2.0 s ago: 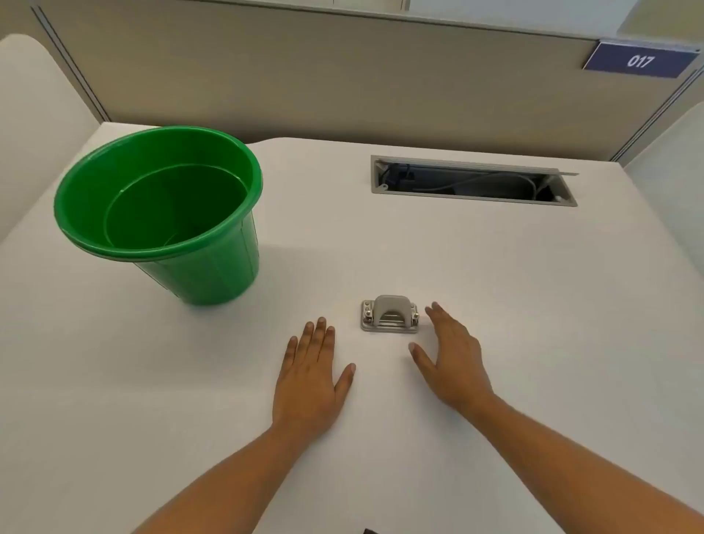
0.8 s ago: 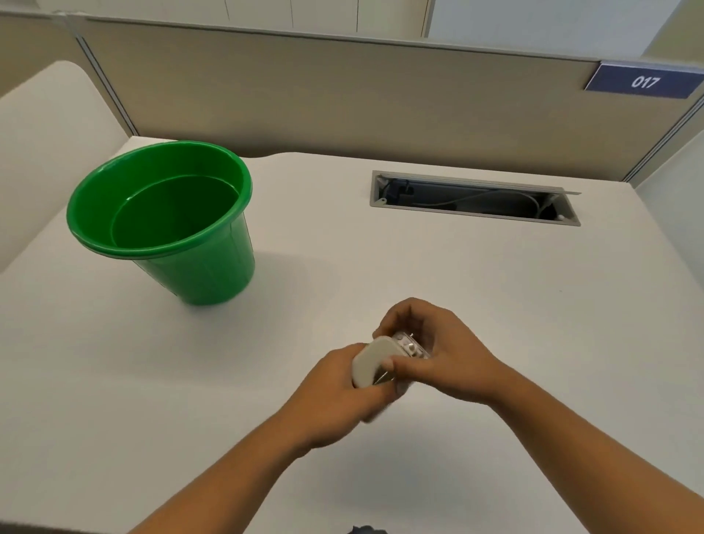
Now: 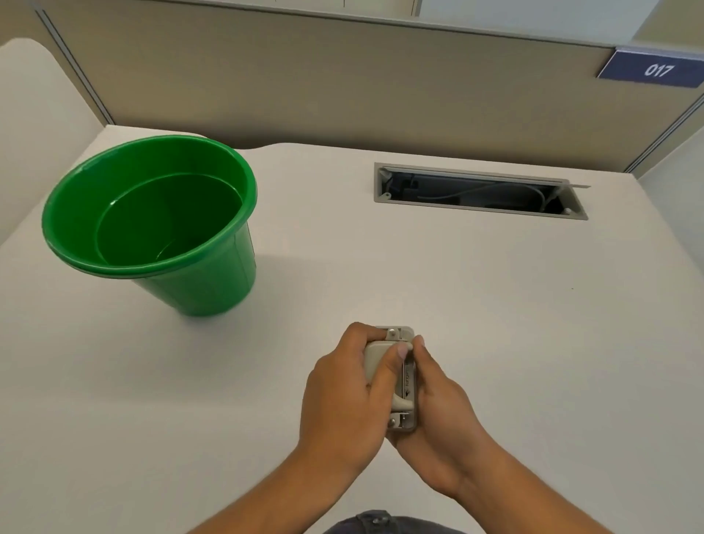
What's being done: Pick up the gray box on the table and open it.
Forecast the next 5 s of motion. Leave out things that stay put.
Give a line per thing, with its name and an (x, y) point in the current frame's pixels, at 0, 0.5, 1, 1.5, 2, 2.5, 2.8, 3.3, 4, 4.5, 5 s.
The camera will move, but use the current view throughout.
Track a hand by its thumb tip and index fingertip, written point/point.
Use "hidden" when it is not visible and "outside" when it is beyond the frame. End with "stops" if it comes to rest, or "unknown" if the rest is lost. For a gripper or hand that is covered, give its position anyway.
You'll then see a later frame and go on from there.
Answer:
gray hole punch: (395, 378) (400, 383) (404, 390) (389, 377) (388, 375) (390, 367) (390, 366) (399, 379) (400, 373) (391, 367) (378, 364)
left hand: (404, 342)/(394, 336) (407, 336)/(399, 341) (399, 331)/(398, 350) (379, 313)/(382, 333) (376, 313)/(379, 329) (376, 310)/(379, 323) (374, 309)/(377, 323) (386, 319)/(391, 330) (388, 316)/(397, 329) (364, 307)/(381, 320) (346, 306)/(370, 321)
right hand: (414, 335)/(364, 340) (412, 333)/(369, 327) (420, 333)/(372, 328) (393, 427)/(358, 368) (385, 442)/(349, 369) (377, 421)/(357, 365) (371, 420)/(355, 358) (407, 329)/(358, 340) (429, 316)/(376, 309) (428, 312)/(377, 310) (425, 311)/(371, 315)

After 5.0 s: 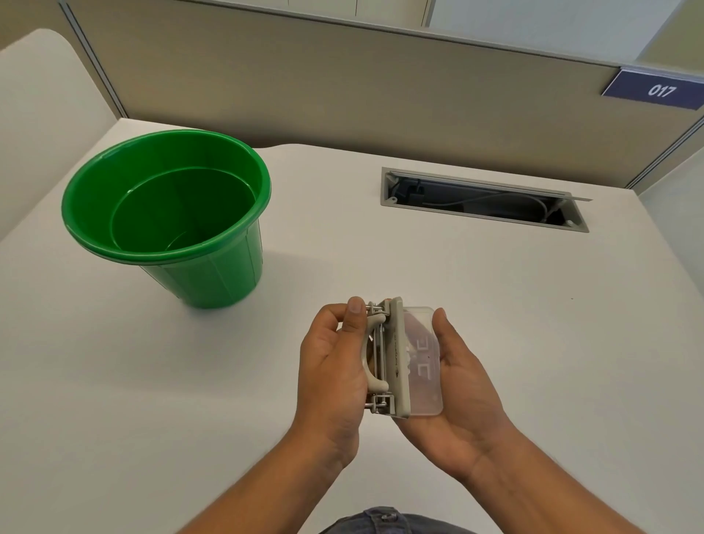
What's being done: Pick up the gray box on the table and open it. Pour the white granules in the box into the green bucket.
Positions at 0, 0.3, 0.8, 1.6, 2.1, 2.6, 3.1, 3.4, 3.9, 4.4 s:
gray hole punch: (386, 357) (375, 352) (362, 350) (341, 351) (324, 364) (302, 362) (302, 366) (303, 365) (302, 361) (296, 362)
translucent plastic tray: (424, 361) (419, 359) (418, 362) (418, 362) (414, 360) (405, 360) (366, 285) (270, 157) (205, 181) (197, 164)
white paper bits: (409, 355) (404, 354) (401, 358) (402, 359) (401, 358) (395, 357) (357, 286) (261, 162) (188, 246) (188, 246)
left hand: (357, 299)/(379, 315) (348, 297)/(373, 306) (340, 295)/(381, 309) (318, 318)/(359, 318) (305, 333)/(339, 329) (283, 328)/(316, 337) (285, 334)/(319, 342) (283, 332)/(321, 346) (281, 332)/(317, 347) (286, 324)/(319, 348)
right hand: (432, 309)/(379, 310) (435, 310)/(384, 306) (439, 311)/(389, 309) (436, 315)/(391, 310) (429, 327)/(392, 312) (417, 333)/(385, 315) (380, 258)/(339, 241) (285, 128)/(228, 123) (175, 169)/(173, 152) (176, 146)/(175, 127)

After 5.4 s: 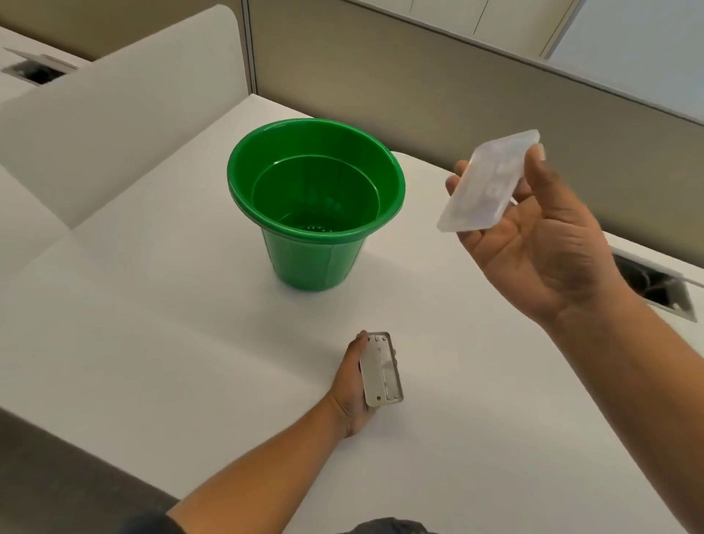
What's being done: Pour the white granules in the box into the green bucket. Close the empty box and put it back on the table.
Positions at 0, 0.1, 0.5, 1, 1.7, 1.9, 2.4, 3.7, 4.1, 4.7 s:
gray hole punch: (381, 369) (381, 368) (439, 394) (490, 421) (497, 424) (500, 427) (500, 440) (481, 402) (479, 401) (496, 397)
translucent plastic tray: (487, 182) (499, 244) (490, 395) (513, 423) hidden hidden hidden hidden hidden hidden
left hand: (367, 333)/(393, 349) (369, 332)/(394, 347) (431, 353)/(453, 385) (504, 365)/(498, 395) (518, 418)/(496, 396) (516, 404)/(501, 395) (501, 382)/(523, 401) (451, 345)/(475, 342) (452, 358)/(467, 338) (474, 365)/(489, 357)
right hand: (526, 153)/(478, 156) (534, 215)/(486, 212) (515, 373)/(481, 362) (522, 387)/(475, 376) (521, 401)/(477, 384) (517, 402)/(479, 385) (514, 412)/(477, 399) (489, 455)/(483, 400) (487, 456)/(494, 402) (504, 452)/(516, 395)

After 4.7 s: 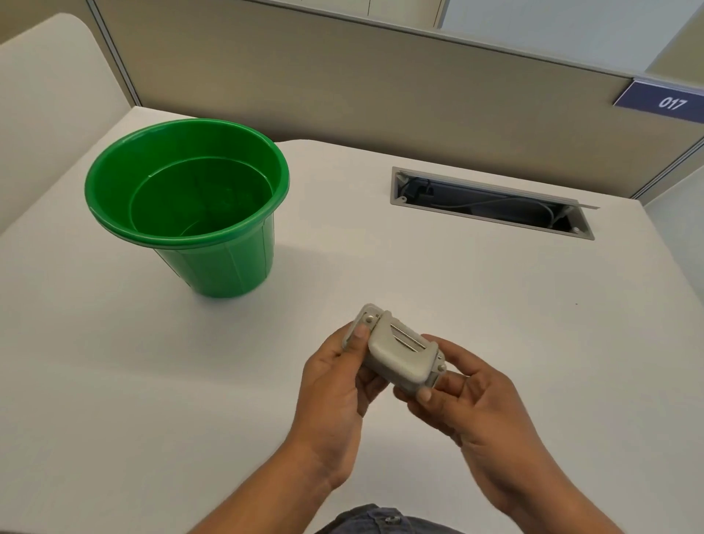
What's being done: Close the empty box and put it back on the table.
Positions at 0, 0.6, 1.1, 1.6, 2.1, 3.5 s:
gray hole punch: (396, 350) (403, 361) (390, 365) (383, 408) (398, 370) (393, 342)
left hand: (365, 326)/(386, 315) (365, 353)/(386, 343) (354, 334)/(373, 338) (393, 334)/(400, 362) (365, 345)/(386, 367) (389, 345)/(374, 337)
right hand: (413, 398)/(416, 344) (448, 374)/(429, 354) (414, 399)/(416, 384) (417, 366)/(396, 364) (437, 375)/(421, 369) (408, 339)/(407, 335)

